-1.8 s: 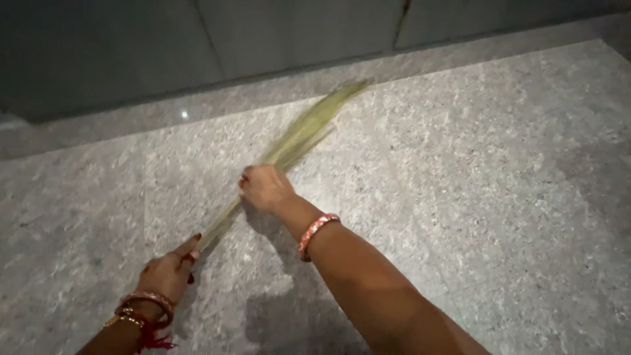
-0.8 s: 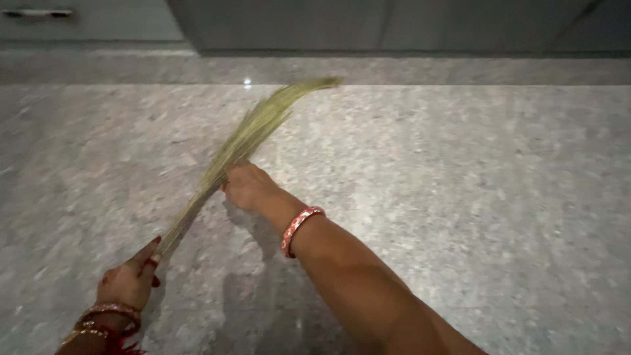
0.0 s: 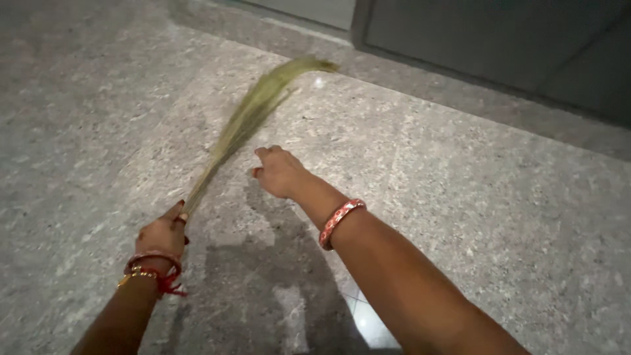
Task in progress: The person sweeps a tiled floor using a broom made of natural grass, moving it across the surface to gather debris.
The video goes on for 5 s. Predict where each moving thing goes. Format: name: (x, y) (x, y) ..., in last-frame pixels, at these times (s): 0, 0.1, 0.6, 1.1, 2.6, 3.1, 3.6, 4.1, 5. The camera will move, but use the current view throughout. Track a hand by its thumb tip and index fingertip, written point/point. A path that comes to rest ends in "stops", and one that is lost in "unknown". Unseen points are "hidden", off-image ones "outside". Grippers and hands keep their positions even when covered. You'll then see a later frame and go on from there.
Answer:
natural grass broom: (222, 151) (211, 148) (164, 125) (168, 101) (203, 207) (148, 194) (162, 155) (196, 144) (259, 182)
left hand: (184, 216)/(182, 203) (179, 215)/(176, 202) (167, 159)/(177, 162) (197, 128)/(205, 132) (146, 174)/(145, 210) (148, 163)/(144, 194) (165, 153)/(151, 179) (198, 138)/(182, 161) (254, 156)/(224, 169)
right hand: (254, 171)/(259, 152) (252, 171)/(257, 150) (198, 163)/(209, 156) (233, 154)/(225, 141) (273, 202)/(275, 205) (241, 192)/(227, 183) (240, 183)/(236, 178) (275, 170)/(271, 175) (323, 186)/(313, 186)

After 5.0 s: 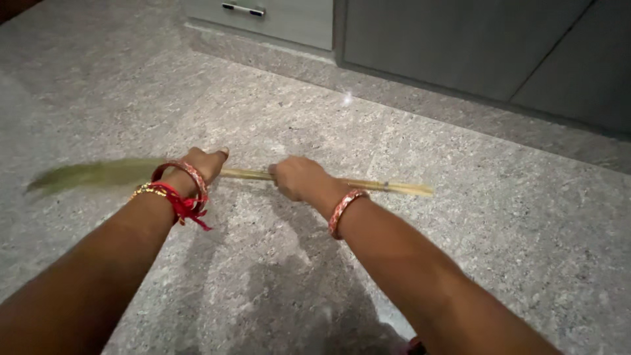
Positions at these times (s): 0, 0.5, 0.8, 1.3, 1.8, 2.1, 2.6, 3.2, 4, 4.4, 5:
natural grass broom: (223, 173) (208, 194) (233, 144) (211, 162) (173, 192) (162, 128) (166, 154) (157, 119) (115, 168) (83, 146) (26, 181)
left hand: (225, 152)/(201, 163) (243, 141)/(219, 151) (222, 149)/(204, 156) (218, 148)/(200, 161) (197, 144)/(179, 154) (191, 152)/(182, 160) (170, 163)/(159, 179) (198, 153)/(189, 171) (167, 159)/(153, 165) (101, 199)/(99, 209) (81, 233)/(79, 242)
right hand: (281, 180)/(275, 181) (272, 197)/(267, 198) (297, 177)/(294, 172) (284, 179)/(286, 179) (258, 192)/(249, 184) (250, 170)/(249, 168) (243, 180)/(243, 179) (231, 159)/(235, 156) (211, 166)/(215, 167) (179, 173)/(182, 174) (139, 193)/(142, 195)

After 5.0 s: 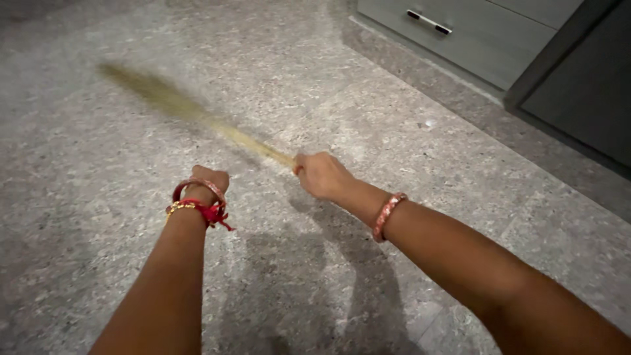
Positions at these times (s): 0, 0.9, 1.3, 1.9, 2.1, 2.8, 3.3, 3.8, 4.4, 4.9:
natural grass broom: (221, 126) (185, 184) (172, 137) (157, 147) (126, 205) (147, 173) (146, 173) (142, 164) (117, 145) (84, 184)
left hand: (219, 180)/(213, 186) (177, 164)/(172, 169) (196, 163)/(193, 167) (188, 171)/(183, 176) (192, 168)/(186, 173) (203, 166)/(177, 165) (206, 161)/(164, 162) (210, 159)/(170, 164) (165, 188)/(136, 191) (141, 217)/(120, 217)
right hand: (299, 170)/(297, 171) (280, 187)/(287, 187) (268, 173)/(269, 177) (254, 182)/(257, 188) (263, 197)/(263, 199) (261, 188)/(257, 186) (271, 178)/(271, 177) (259, 171)/(259, 172) (215, 164)/(221, 168) (189, 193)/(193, 198)

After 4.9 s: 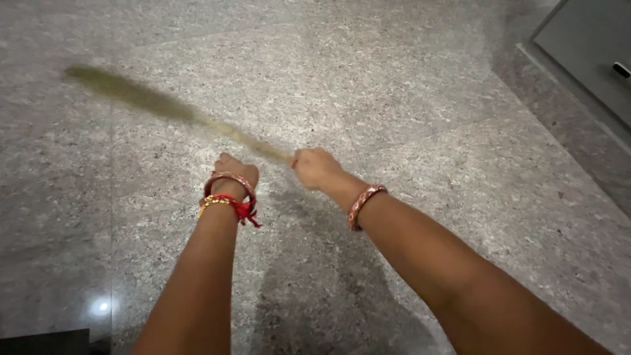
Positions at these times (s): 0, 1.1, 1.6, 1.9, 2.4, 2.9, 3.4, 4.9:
natural grass broom: (217, 126) (265, 86) (278, 91) (302, 73) (296, 88) (268, 99) (345, 61) (219, 98)
left hand: (245, 170)/(228, 163) (217, 170)/(199, 164) (242, 161)/(227, 156) (232, 154)/(221, 144) (251, 136)/(230, 132) (269, 148)/(246, 141) (290, 145)/(271, 138) (258, 111)/(231, 105)
right hand: (294, 166)/(294, 171) (307, 145)/(307, 145) (326, 154)/(327, 161) (324, 147)/(325, 149) (328, 156)/(328, 161) (342, 163)/(341, 167) (372, 141)/(370, 142) (340, 148)/(335, 138)

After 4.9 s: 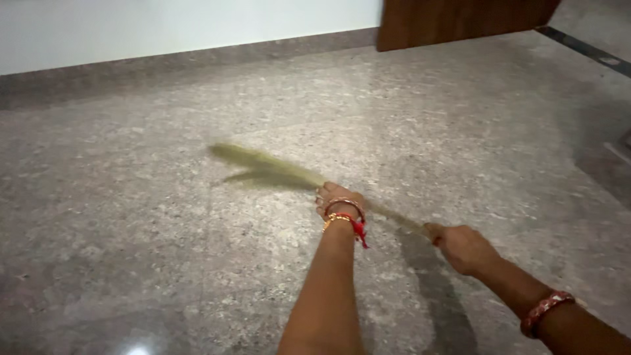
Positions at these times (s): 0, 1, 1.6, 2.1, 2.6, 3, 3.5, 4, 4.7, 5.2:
natural grass broom: (321, 183) (292, 186) (252, 193) (236, 207) (282, 173) (323, 157) (283, 184) (267, 184) (285, 180) (297, 158)
left hand: (350, 195)/(325, 188) (327, 205)/(293, 203) (264, 233)/(237, 226) (268, 230)/(243, 221) (271, 230)/(250, 221) (291, 228)/(273, 216) (308, 224)/(283, 217) (278, 225)/(253, 221) (294, 205)/(286, 209) (340, 199)/(309, 198)
right hand: (437, 238)/(428, 227) (387, 219)/(386, 221) (340, 228)/(336, 228) (333, 236)/(327, 236) (349, 221)/(344, 219) (370, 210)/(369, 215) (353, 224)/(353, 229) (337, 229)/(335, 236) (367, 223)/(364, 224) (371, 203)/(372, 201)

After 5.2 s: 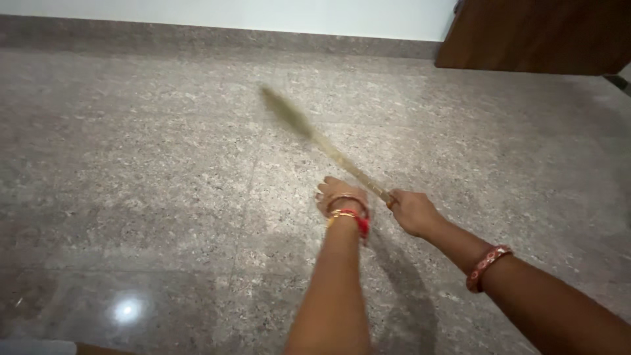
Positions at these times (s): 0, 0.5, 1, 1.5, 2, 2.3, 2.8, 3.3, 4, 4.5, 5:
natural grass broom: (323, 144) (304, 149) (252, 149) (231, 156) (221, 186) (271, 149) (284, 153) (232, 164) (294, 144) (386, 136) (363, 145)
left hand: (357, 190)/(328, 184) (360, 188)/(327, 181) (261, 202)/(240, 193) (234, 220)/(215, 210) (255, 208)/(235, 201) (250, 213)/(237, 204) (244, 211)/(233, 202) (239, 193)/(221, 187) (301, 191)/(286, 186) (339, 182)/(323, 180) (338, 175)/(323, 172)
right hand: (388, 200)/(389, 198) (377, 197)/(376, 197) (303, 202)/(301, 203) (283, 205)/(286, 212) (292, 226)/(295, 229) (295, 204)/(296, 205) (298, 201)/(295, 210) (260, 211)/(261, 216) (327, 201)/(328, 203) (387, 191)/(384, 199) (394, 203)/(389, 204)

